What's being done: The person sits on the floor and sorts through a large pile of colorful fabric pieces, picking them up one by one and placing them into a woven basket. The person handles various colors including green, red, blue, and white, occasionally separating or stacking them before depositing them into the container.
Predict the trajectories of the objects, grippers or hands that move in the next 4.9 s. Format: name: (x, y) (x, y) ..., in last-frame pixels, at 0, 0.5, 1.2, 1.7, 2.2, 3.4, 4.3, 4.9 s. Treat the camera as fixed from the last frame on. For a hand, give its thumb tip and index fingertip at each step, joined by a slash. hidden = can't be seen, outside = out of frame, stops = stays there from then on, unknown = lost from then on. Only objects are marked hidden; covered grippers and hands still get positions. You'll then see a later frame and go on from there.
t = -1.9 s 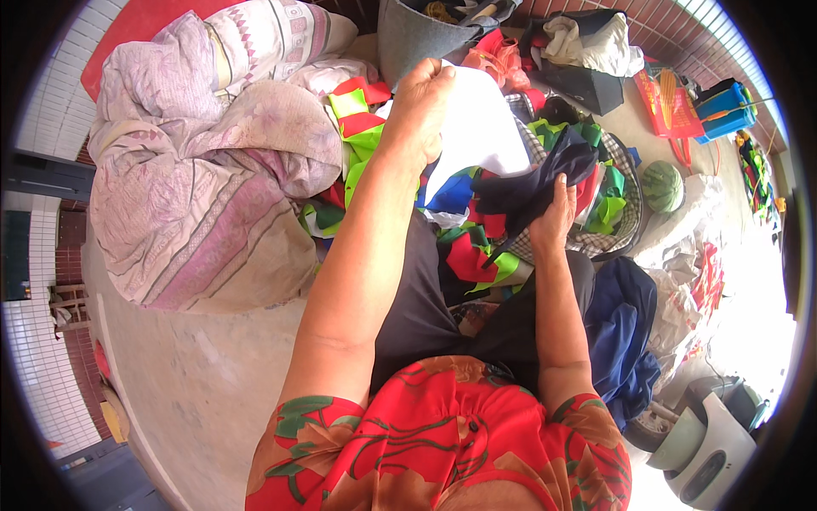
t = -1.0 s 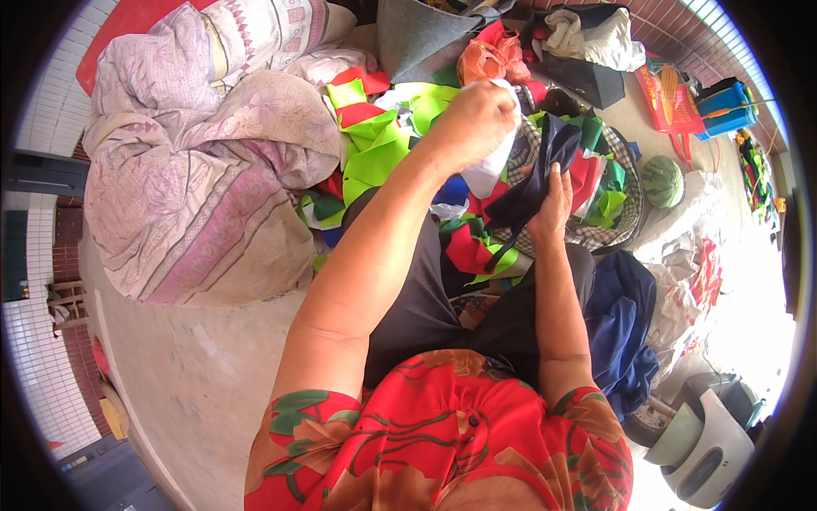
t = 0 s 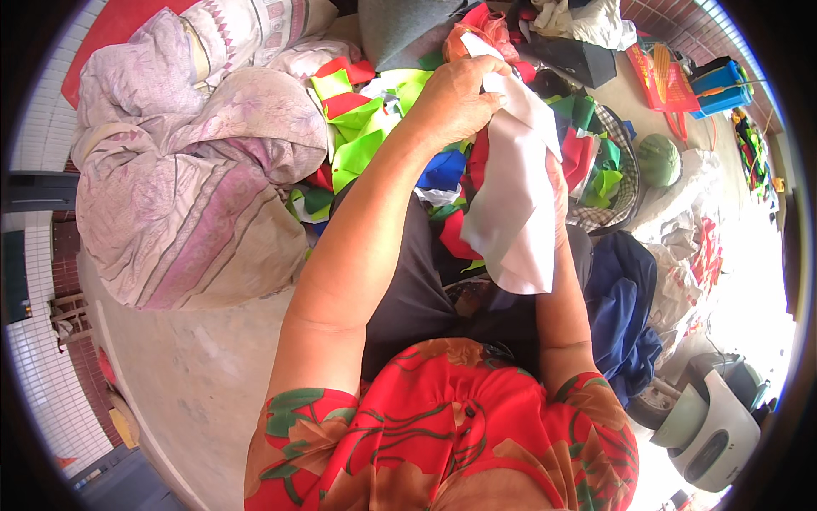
white fabric piece: (517, 192) (524, 185) (506, 169) (497, 101) (513, 137) (425, 87) (346, 144) (346, 144)
dark navy fabric piece: (504, 250) (502, 294) (497, 253) (485, 203) (496, 205) (533, 168) (519, 164) (505, 133)
left hand: (495, 96)/(505, 74) (516, 85)/(459, 54) (529, 103)/(517, 111) (474, 35)/(486, 34) (508, 110)/(509, 62) (368, 56)/(380, 29) (523, 141)/(509, 119) (476, 86)/(483, 78)
right hand: (551, 149)/(515, 124) (550, 148)/(513, 129) (569, 147)/(529, 125) (508, 168)/(493, 162) (543, 145)/(518, 138) (561, 147)/(541, 132) (529, 151)/(506, 144) (532, 145)/(538, 124)

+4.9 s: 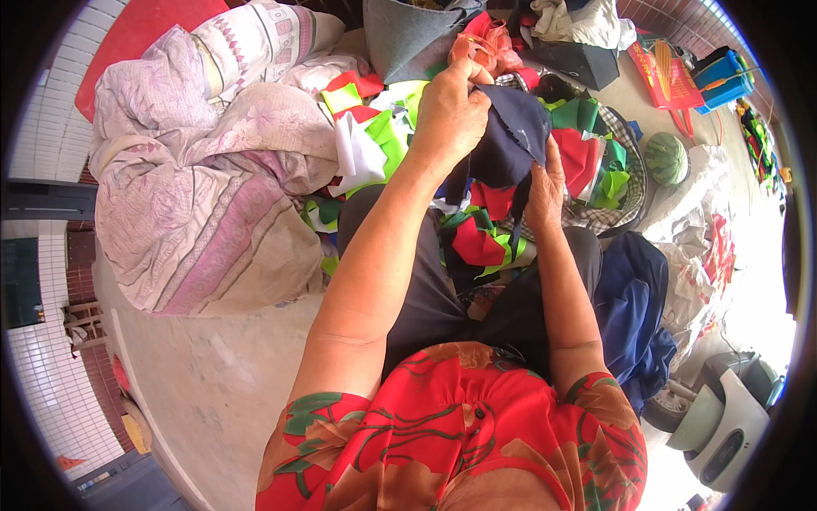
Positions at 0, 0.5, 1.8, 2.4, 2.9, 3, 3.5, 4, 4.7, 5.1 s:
white fabric piece: (356, 153) (356, 153) (356, 153) (356, 153) (356, 153) (356, 153) (356, 153) (348, 164) (338, 157) (325, 175)
dark navy fabric piece: (507, 138) (502, 129) (496, 167) (496, 147) (369, 97) (344, 103) (335, 201) (357, 242) stops
bunch of lime green and red fabric scraps: (378, 125) (378, 125) (378, 125) (378, 125) (378, 125) (378, 125) (378, 125) (378, 125) (378, 125) (354, 122)
left hand: (475, 94)/(482, 85) (468, 87)/(471, 79) (504, 131)/(501, 106) (483, 106)/(484, 99) (306, 66)/(305, 60) (285, 76)/(286, 69) (297, 188)/(299, 196) (349, 174)/(327, 168) (370, 167)/(369, 173) (370, 182)/(364, 175)
right hand: (534, 149)/(540, 127) (545, 153)/(549, 129) (519, 171)/(522, 124) (541, 149)/(533, 144) (567, 145)/(557, 144) (560, 146)/(551, 144) (542, 150)/(535, 151) (530, 153)/(522, 155) (507, 161)/(502, 164) (496, 163)/(490, 167)

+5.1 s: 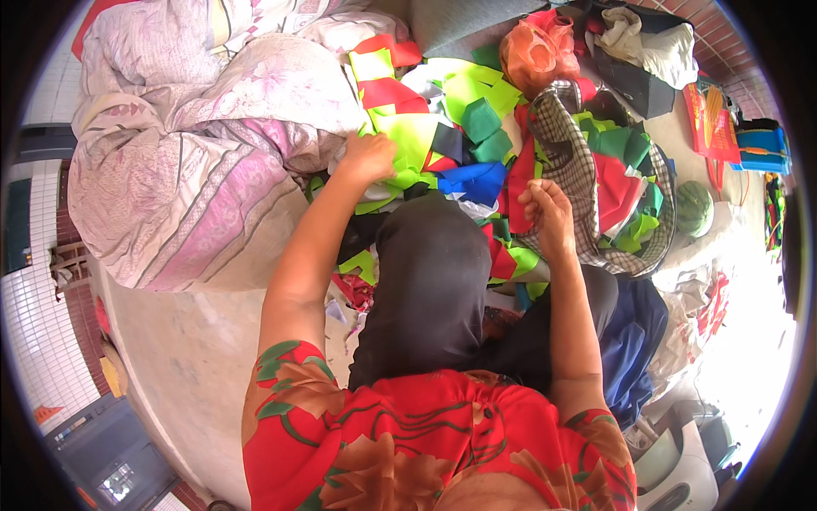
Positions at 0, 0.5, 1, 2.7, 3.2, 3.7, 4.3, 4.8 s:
bunch of lime green and red fabric scraps: (398, 128) (391, 111) (374, 150) (541, 234) stops
left hand: (388, 167)/(383, 157) (415, 122)/(421, 123) (353, 180)/(362, 169) (572, 236)/(589, 219) (700, 447)/(720, 423) (593, 270)/(605, 243) (585, 274)/(601, 246) (586, 274)/(601, 246)
right hand: (537, 185)/(529, 186) (530, 186)/(523, 187) (535, 185)/(528, 185) (654, 236)/(657, 225) (580, 273)/(589, 261) (555, 258)/(562, 249) (535, 260)/(545, 256) (533, 260)/(544, 255)

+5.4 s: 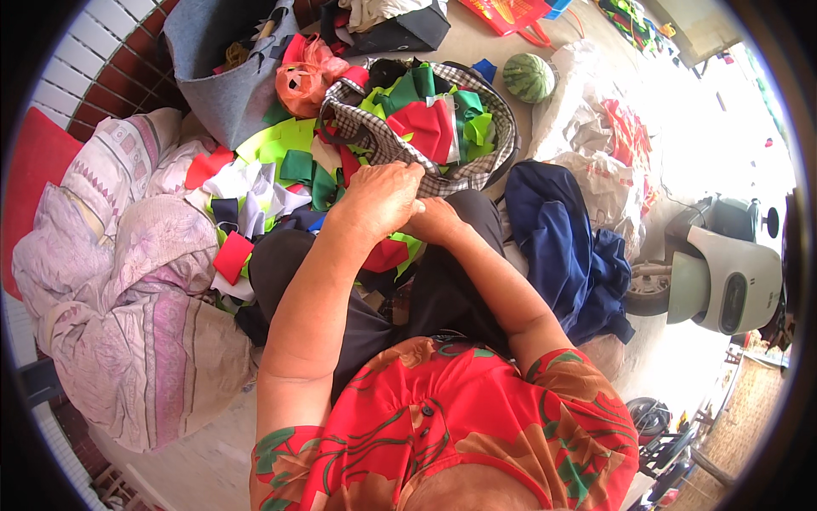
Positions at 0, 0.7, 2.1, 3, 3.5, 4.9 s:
left hand: (415, 204)/(412, 175) (394, 191)/(399, 154) stops
right hand: (400, 229)/(407, 219) (450, 263)/(471, 206) stops

